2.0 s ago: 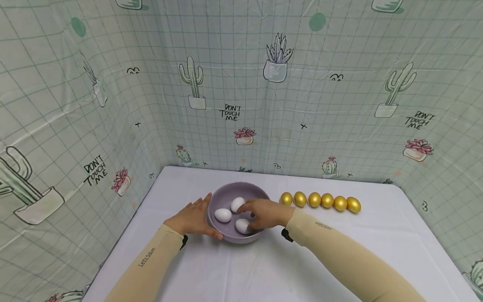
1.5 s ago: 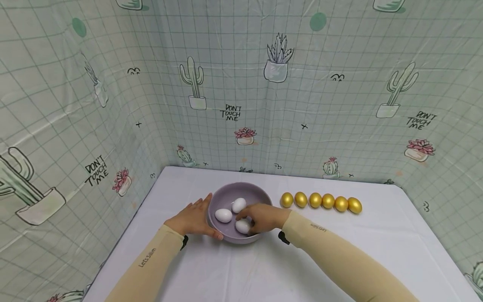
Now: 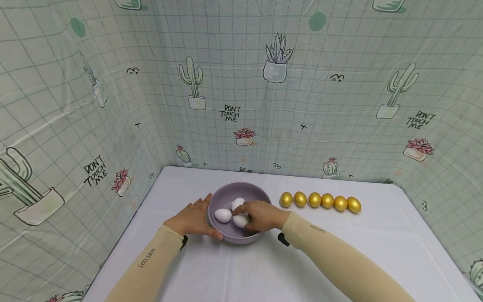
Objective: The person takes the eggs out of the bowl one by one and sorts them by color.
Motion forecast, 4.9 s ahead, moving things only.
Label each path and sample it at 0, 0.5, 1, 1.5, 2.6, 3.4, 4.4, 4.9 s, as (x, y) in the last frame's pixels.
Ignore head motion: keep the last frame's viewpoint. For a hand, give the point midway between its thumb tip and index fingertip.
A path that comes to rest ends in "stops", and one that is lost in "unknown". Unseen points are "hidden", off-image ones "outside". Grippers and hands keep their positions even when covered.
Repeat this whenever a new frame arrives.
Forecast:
white egg: (241, 220) (253, 200) (282, 195) (296, 208) (296, 214) stops
right hand: (241, 219) (252, 200) (280, 194) (294, 207) (294, 212) (296, 210) (266, 193) (244, 199)

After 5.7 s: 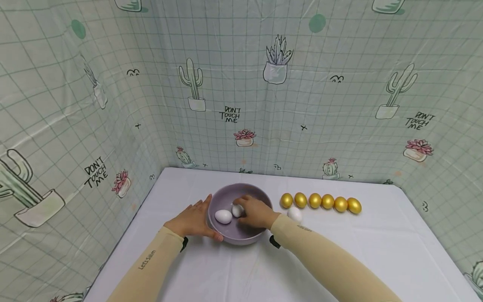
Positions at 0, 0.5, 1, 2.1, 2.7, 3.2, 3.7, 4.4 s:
white egg: (239, 210) (239, 213) (239, 213) (241, 212) (244, 208) (248, 206) (264, 203) (290, 200)
right hand: (238, 211) (238, 213) (238, 213) (240, 212) (242, 208) (247, 206) (263, 202) (289, 199)

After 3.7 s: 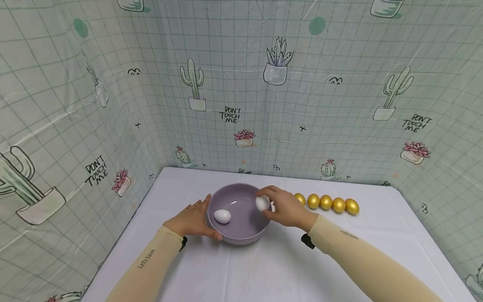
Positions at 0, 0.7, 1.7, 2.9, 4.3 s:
white egg: (263, 202) (288, 200) (312, 214) (314, 218) hidden
right hand: (262, 202) (288, 199) (311, 213) (312, 219) (290, 202)

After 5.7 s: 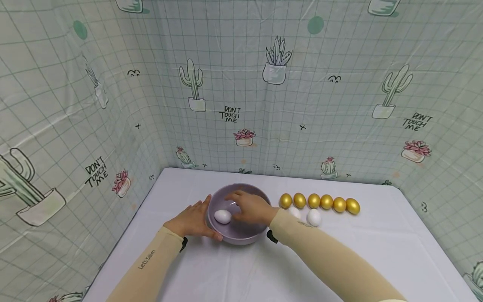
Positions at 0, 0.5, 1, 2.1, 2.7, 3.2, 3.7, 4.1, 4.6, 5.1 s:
white egg: (223, 216) (223, 216) (222, 216) (222, 219) (223, 220) (225, 218) (235, 209) (254, 201) (281, 198) (307, 202)
right hand: (231, 207) (227, 212) (225, 215) (223, 218) (224, 219) (225, 217) (236, 208) (253, 201) (280, 199) (305, 204)

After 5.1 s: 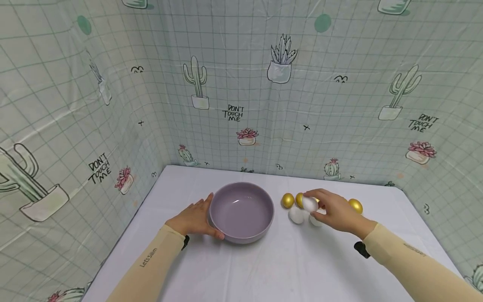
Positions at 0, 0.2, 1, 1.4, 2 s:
white egg: (309, 203) (318, 206) (332, 217) (333, 220) (332, 221)
right hand: (308, 204) (316, 206) (330, 216) (331, 218) (330, 220)

